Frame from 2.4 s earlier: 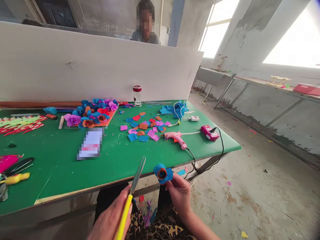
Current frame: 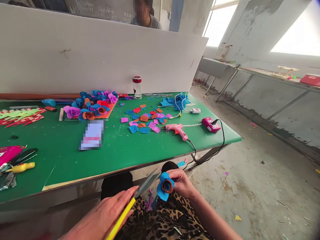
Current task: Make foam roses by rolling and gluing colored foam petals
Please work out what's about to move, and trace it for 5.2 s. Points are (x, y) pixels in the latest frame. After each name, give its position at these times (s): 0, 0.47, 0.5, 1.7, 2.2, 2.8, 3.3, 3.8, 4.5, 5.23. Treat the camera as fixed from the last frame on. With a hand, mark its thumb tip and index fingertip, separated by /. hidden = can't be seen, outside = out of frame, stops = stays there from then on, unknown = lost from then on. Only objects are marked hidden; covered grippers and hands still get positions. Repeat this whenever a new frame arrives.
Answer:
scissors with red and yellow handles: (134, 199) (145, 200) (145, 200) (128, 147) stops
blue foam rose with orange center: (166, 186) (173, 183) (174, 182) (174, 164) (166, 173) (163, 175) (164, 172) (163, 172) (155, 192) (155, 189)
left hand: (129, 211)/(139, 191) (143, 212)/(153, 189) (143, 211)/(153, 188) (127, 151)/(125, 145) (155, 168)/(157, 168) (158, 174)/(157, 179) (159, 174)/(158, 181) (160, 170)/(159, 177) (158, 176)/(155, 186) (157, 177)/(156, 183)
right hand: (163, 185)/(161, 188) (164, 190)/(164, 192) (165, 190)/(165, 192) (166, 175)/(163, 173) (162, 176)/(159, 177) (161, 176)/(162, 180) (163, 172)/(163, 176) (163, 172)/(163, 176) (161, 180)/(152, 182) (159, 181)/(153, 182)

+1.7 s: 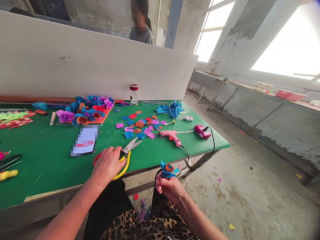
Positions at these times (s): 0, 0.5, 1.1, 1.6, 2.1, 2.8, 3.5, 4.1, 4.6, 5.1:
scissors with red and yellow handles: (123, 153) (123, 153) (123, 153) (123, 153) (123, 153) (123, 153) (123, 153) (123, 153) (123, 153) (120, 201)
blue foam rose with orange center: (169, 170) (161, 179) (158, 181) (159, 178) (158, 178) (149, 198) (149, 196) (156, 193) (159, 189) (161, 195)
left hand: (122, 157)/(120, 151) (150, 174)/(152, 174) (153, 179)/(152, 185) (154, 180)/(153, 188) (155, 176)/(153, 183) (153, 182)/(149, 192) (152, 183)/(150, 189) (117, 162)/(112, 158) (111, 167)/(112, 158) (109, 213)/(112, 205)
right hand: (161, 181)/(158, 179) (156, 182)/(154, 184) (155, 182)/(157, 187) (158, 179)/(158, 183) (158, 178)/(158, 182) (155, 186)/(147, 188) (154, 187)/(147, 189) (161, 182)/(153, 184) (162, 181)/(154, 184) (165, 183)/(155, 182)

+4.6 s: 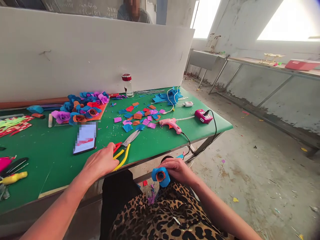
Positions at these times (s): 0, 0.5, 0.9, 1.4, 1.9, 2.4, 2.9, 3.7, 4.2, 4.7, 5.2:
scissors with red and yellow handles: (122, 147) (124, 190) (130, 198) (136, 202) (137, 202) (137, 202) (129, 184) (150, 180) (151, 180) stops
blue foam rose with orange center: (161, 176) (163, 181) (165, 183) (166, 187) (166, 188) (166, 188) (165, 165) (164, 165) (166, 165) stops
left hand: (112, 160)/(113, 152) (115, 201)/(117, 194) (116, 211)/(126, 200) (123, 214)/(132, 211) (121, 214)/(130, 213) (121, 214)/(129, 215) (126, 195)/(124, 202) (147, 196)/(147, 197) unknown
right hand: (163, 168)/(155, 171) (165, 170)/(156, 170) (166, 171)/(157, 172) (165, 176)/(156, 174) (165, 176)/(156, 175) (164, 175)/(156, 175) (162, 165)/(160, 168) (163, 165)/(165, 173) (164, 164)/(166, 174) (164, 165)/(167, 174) (164, 165)/(165, 173)

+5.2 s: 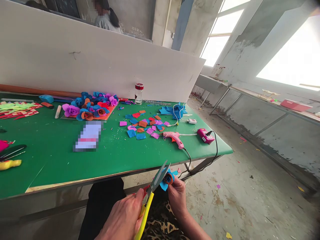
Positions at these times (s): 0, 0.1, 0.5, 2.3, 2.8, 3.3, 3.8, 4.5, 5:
scissors with red and yellow handles: (150, 193) (151, 193) (150, 192) hidden (43, 147) stops
blue foam rose with orange center: (167, 179) (168, 179) (168, 178) (138, 111) (133, 113) (130, 114) (127, 109) (124, 108) (125, 111)
left hand: (139, 212)/(145, 203) (140, 211)/(145, 204) (140, 212)/(146, 204) (88, 116)/(88, 115) (132, 117)/(132, 117) (134, 118)/(133, 118) (133, 116)/(130, 115) (129, 116)/(127, 117) (130, 117)/(129, 118)
right hand: (164, 179)/(164, 187) (164, 179)/(163, 186) (165, 179)/(164, 187) (140, 115)/(140, 114) (132, 116)/(133, 118) (130, 118)/(133, 121) (129, 120)/(132, 123) (146, 124)/(146, 123) (174, 140)/(177, 145)

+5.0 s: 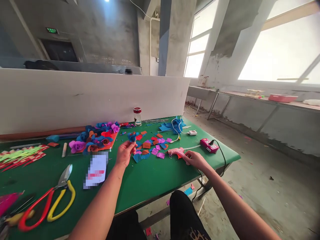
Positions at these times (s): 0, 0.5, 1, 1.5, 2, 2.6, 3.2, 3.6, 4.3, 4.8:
blue foam rose with orange center: (131, 138) (136, 139) (136, 139) (137, 141) stops
pink hot glue gun: (179, 153) (174, 150) (160, 145) (153, 145) stops
left hand: (138, 143)/(136, 143) (139, 145)/(138, 146) (140, 145)/(139, 146) (142, 146)/(140, 148) stops
right hand: (182, 156)/(186, 160) (177, 151)/(175, 153) (160, 151)/(158, 151) (154, 153)/(154, 146) stops

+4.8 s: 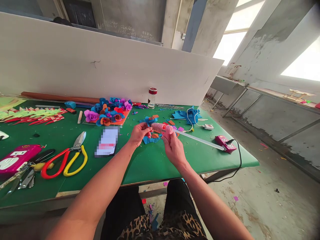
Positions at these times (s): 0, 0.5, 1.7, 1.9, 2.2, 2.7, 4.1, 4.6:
pink hot glue gun: (164, 129) (173, 128) (167, 127) (168, 127) (167, 127) (172, 127) (184, 134) (192, 139)
right hand: (164, 138)/(165, 129) (171, 135)/(169, 131) (167, 135)/(169, 126) (167, 135)/(169, 126) (167, 135)/(168, 127) (170, 133)/(168, 130) (183, 138)/(181, 139) (192, 145)/(194, 149)

